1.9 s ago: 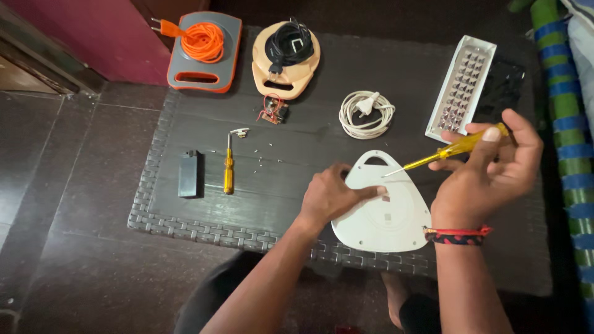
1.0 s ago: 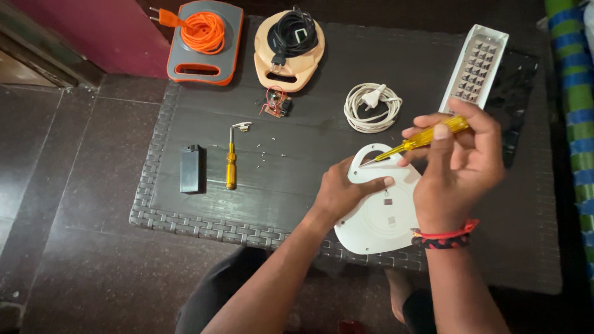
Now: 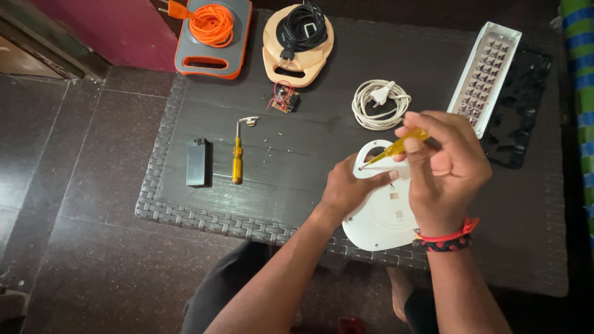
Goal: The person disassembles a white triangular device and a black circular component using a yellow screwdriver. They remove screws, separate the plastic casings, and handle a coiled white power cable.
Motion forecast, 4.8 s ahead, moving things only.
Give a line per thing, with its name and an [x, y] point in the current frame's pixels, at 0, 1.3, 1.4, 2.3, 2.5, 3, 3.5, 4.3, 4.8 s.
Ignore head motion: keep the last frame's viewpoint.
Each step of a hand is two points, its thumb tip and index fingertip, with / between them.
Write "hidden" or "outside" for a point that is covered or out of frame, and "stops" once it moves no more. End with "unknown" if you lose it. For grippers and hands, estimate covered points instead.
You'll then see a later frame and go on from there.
yellow screwdriver: [396, 148] [324, 153] [319, 155] [317, 187] stops
white triangular back casing: [384, 199] [393, 189] [393, 189] [391, 219] [397, 217] [397, 210] [408, 205] [389, 198] [381, 202]
left hand: [395, 177]/[379, 160] [326, 176]/[300, 137] [318, 174]/[294, 136] [339, 210]/[335, 180] [355, 231]/[344, 199] [349, 202]/[320, 171] [365, 200]/[361, 177] [380, 210]/[366, 153] [391, 219]/[392, 186]
right hand: [409, 137]/[411, 119] [327, 175]/[326, 168] [317, 186]/[318, 176] [378, 264]/[410, 231] [389, 264]/[422, 228] [416, 255]/[447, 216] [400, 244]/[438, 198] [374, 237]/[413, 188] [401, 213]/[395, 208]

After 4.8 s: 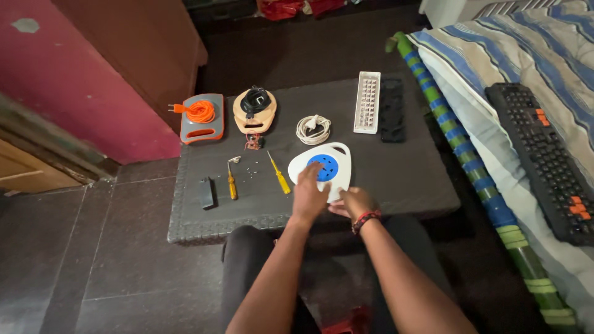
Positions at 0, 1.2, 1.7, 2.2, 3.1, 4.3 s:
white triangular back casing: [320, 176] [345, 172] [344, 173] [350, 168] [340, 167] [322, 154]
white triangular casing with round hole: [320, 170] [347, 168] [346, 168] [355, 162] [354, 159] [412, 180]
round black and blue socket unit: [323, 168] [345, 166] [351, 164] [361, 157] [355, 153] [324, 146]
left hand: [329, 184]/[322, 164] [324, 173]/[311, 168] [322, 163]/[325, 165] [326, 171]/[333, 170] [326, 173]/[328, 174] [292, 160]/[297, 150]
right hand: [341, 188]/[339, 189] [325, 189]/[347, 159] [355, 196]/[351, 168] [345, 182]/[340, 164] [340, 172]/[342, 168] [431, 177]/[461, 167]

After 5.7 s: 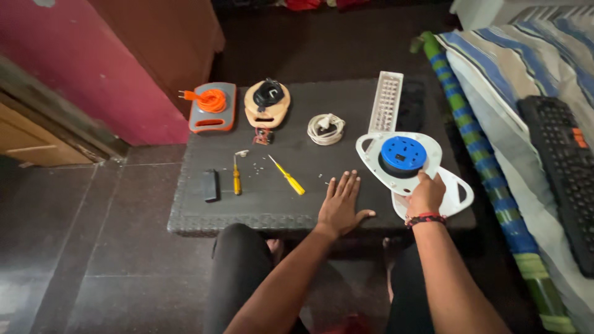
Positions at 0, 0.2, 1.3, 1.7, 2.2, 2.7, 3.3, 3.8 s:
yellow screwdriver: [289, 177] [289, 177] [285, 154] [279, 176] stops
white triangular back casing: [399, 163] [388, 165] [354, 184] [347, 179] [350, 177] [340, 199] [341, 203] [346, 214]
round black and blue socket unit: [403, 156] [390, 158] [357, 179] [352, 175] [351, 172] [340, 195] [341, 197] [353, 180]
left hand: [375, 214]/[357, 177] [356, 200]/[332, 168] [300, 173]/[291, 154] [309, 209]/[301, 180] [291, 225]/[281, 205] [313, 242]/[299, 214] [299, 224]/[294, 203] [331, 193]/[318, 181]
right hand: [422, 171]/[422, 164] [408, 171]/[409, 165] [377, 182]/[382, 176] [357, 185]/[362, 161] [341, 187]/[353, 156] [334, 216]/[347, 181] [332, 215]/[353, 178] [337, 190]/[360, 168]

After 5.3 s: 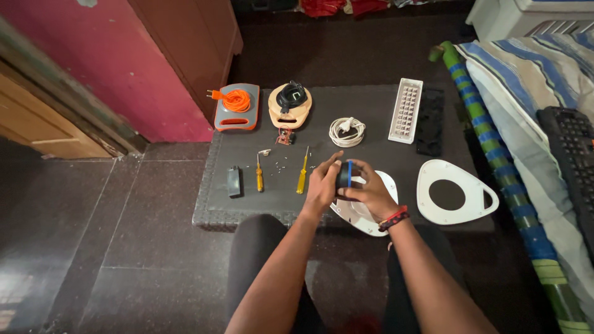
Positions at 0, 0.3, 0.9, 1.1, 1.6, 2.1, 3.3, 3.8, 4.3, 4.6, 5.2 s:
yellow screwdriver: [303, 174] [303, 174] [303, 174] [303, 174] [303, 174] [303, 174] [303, 174] [301, 167] [321, 163] [355, 182] [371, 183]
white triangular back casing: [366, 204] [366, 204] [366, 204] [366, 204] [362, 201] [386, 176] [460, 186] stops
round black and blue socket unit: [343, 175] [342, 172] [344, 188] [335, 194] [310, 195] [315, 193] [339, 191] [339, 191] [339, 191] [339, 191] [348, 189]
left hand: [337, 162]/[340, 152] [335, 161]/[341, 151] [337, 187]/[336, 179] [329, 190]/[329, 183] [298, 191]/[294, 188] [302, 195]/[300, 191] [306, 190]/[292, 181] [297, 183]/[291, 181] [315, 182]/[307, 180] [351, 194]/[337, 195] [341, 189]/[327, 186]
right hand: [345, 190]/[348, 163] [341, 190]/[348, 159] [365, 175]/[344, 183] [356, 184]/[343, 193] [379, 206]/[399, 192] [414, 185]/[415, 176] [346, 195]/[358, 167] [338, 195]/[343, 171] [346, 191]/[348, 153] [350, 181]/[352, 173] [358, 177]/[360, 180]

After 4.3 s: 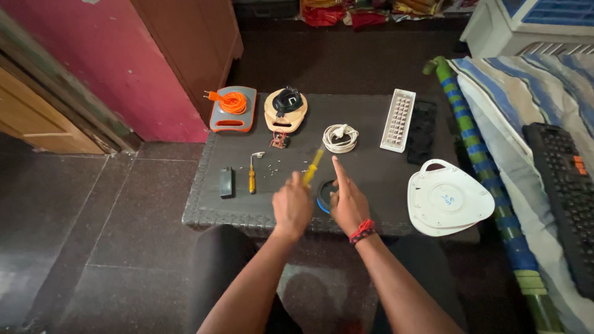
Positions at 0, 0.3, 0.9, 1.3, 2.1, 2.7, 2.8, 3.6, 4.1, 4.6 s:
yellow screwdriver: [313, 167] [345, 187] [360, 189] [383, 188] [413, 185] [378, 165] [372, 163] [377, 157] [369, 159] [368, 165]
round black and blue socket unit: [328, 196] [328, 196] [339, 194] [341, 200] [346, 203] [348, 196] [349, 198] [343, 194] [347, 198] [344, 193]
left hand: [306, 186]/[298, 183] [340, 199]/[327, 200] [332, 194]/[319, 191] [331, 203]/[329, 197] [328, 206]/[340, 192] [328, 199]/[341, 183] [328, 202]/[339, 184] [324, 196]/[335, 178] [340, 203]/[336, 183] [337, 186]/[318, 164]
right hand: [336, 195]/[338, 158] [340, 186]/[343, 178] [348, 183]/[351, 186] [379, 175]/[366, 179] [431, 181]/[427, 173] [393, 172]/[399, 165] [386, 170]/[393, 165] [391, 163]/[401, 161] [388, 166]/[383, 162] [378, 173]/[378, 169]

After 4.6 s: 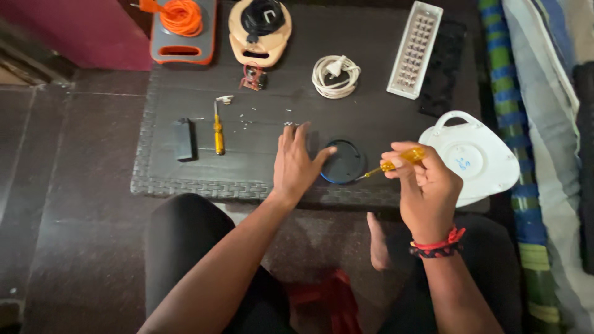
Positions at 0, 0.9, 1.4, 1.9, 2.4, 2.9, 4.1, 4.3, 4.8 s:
yellow screwdriver: [393, 164] [392, 157] [393, 201] [455, 297] outside [401, 249] [330, 198] [318, 202] [324, 203]
round black and blue socket unit: [341, 162] [346, 171] [353, 146] [327, 237] [333, 268] [341, 227] [320, 202] [312, 203] [313, 201]
left hand: [332, 152]/[307, 122] [355, 200]/[325, 138] [330, 154]/[323, 114] [296, 233]/[307, 200] [280, 249]/[335, 235] [308, 211]/[336, 189] [305, 184]/[320, 176] [315, 204]/[317, 179] [314, 207]/[316, 178]
right hand: [396, 155]/[395, 146] [421, 145]/[404, 149] [424, 160]/[407, 170] [501, 279]/[455, 255] [452, 328]/[479, 292] [408, 247]/[424, 225] [318, 193]/[325, 165] [305, 195]/[313, 169] [310, 202]/[308, 176]

